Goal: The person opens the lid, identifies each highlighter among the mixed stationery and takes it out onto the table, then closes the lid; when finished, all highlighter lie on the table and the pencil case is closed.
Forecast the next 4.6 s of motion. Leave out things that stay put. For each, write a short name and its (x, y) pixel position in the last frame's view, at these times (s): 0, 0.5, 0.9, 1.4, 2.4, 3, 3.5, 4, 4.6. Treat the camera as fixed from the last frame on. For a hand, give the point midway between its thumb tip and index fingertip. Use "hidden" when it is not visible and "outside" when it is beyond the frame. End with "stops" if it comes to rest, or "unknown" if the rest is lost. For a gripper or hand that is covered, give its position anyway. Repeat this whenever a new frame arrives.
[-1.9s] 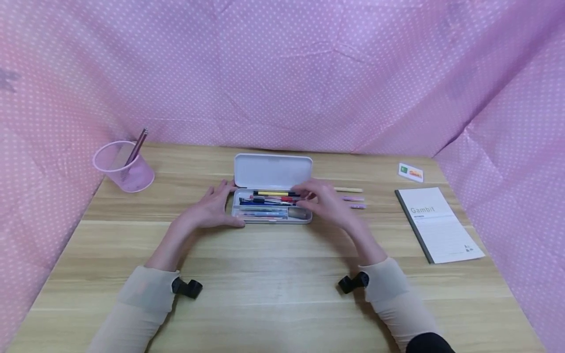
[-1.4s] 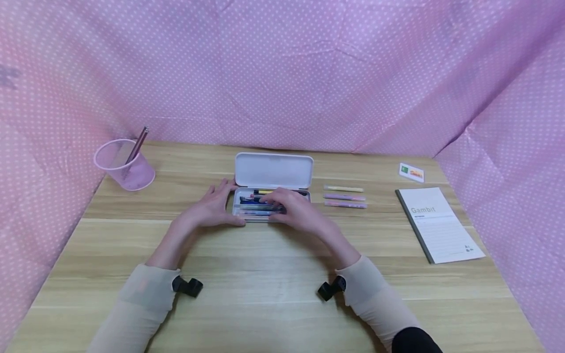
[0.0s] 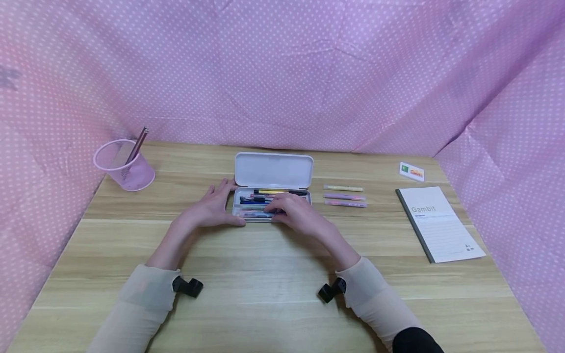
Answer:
blue highlighter: (264, 213) (265, 212) (269, 207) (319, 204) (345, 209) stops
right hand: (265, 217) (265, 217) (276, 210) (328, 207) (352, 212) stops

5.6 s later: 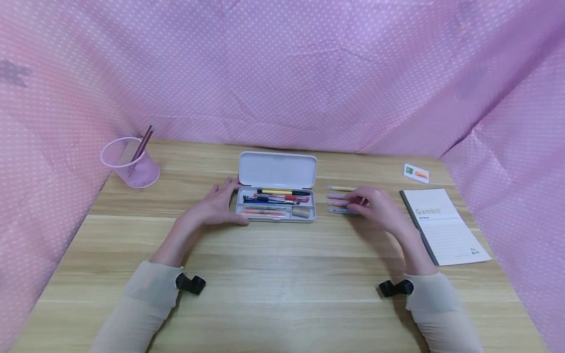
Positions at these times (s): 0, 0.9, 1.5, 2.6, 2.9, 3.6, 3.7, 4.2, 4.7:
right hand: (345, 204) (266, 210) (269, 212) stops

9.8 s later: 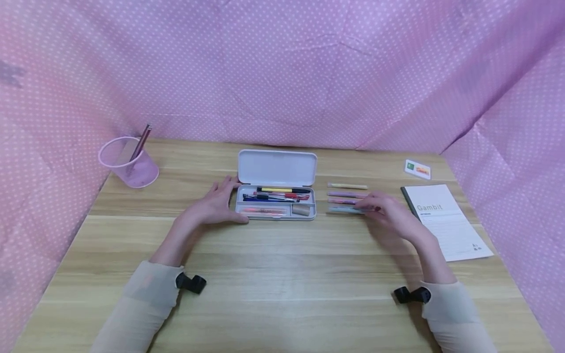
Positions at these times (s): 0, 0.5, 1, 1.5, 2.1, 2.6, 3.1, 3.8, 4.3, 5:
right hand: (361, 212) (360, 215) (360, 216) (361, 216) (361, 217) (361, 216) (333, 203) (265, 206) (264, 214) (264, 215)

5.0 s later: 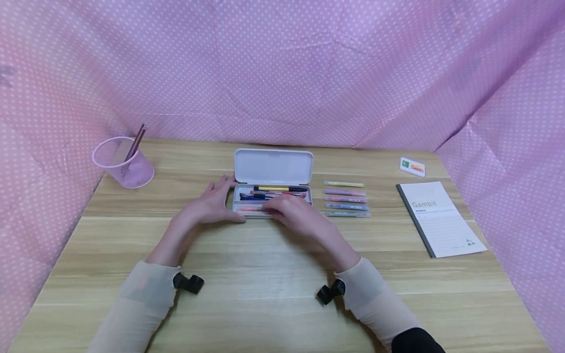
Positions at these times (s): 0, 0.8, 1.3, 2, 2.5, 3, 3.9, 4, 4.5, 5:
orange highlighter: (260, 208) (260, 208) (260, 209) (259, 209) (262, 207) (268, 208) (342, 220) (344, 220) stops
right hand: (261, 214) (261, 214) (261, 213) (261, 212) (263, 213) (275, 210) (350, 223) stops

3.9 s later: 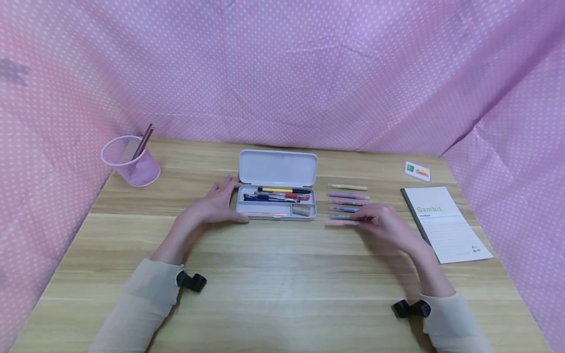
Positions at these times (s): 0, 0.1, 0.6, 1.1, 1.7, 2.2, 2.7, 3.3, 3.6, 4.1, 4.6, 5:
right hand: (354, 226) (355, 225) (358, 226) (356, 227) (357, 226) (357, 226) (358, 225) (355, 220) (324, 208) (269, 207) (264, 215) (265, 215)

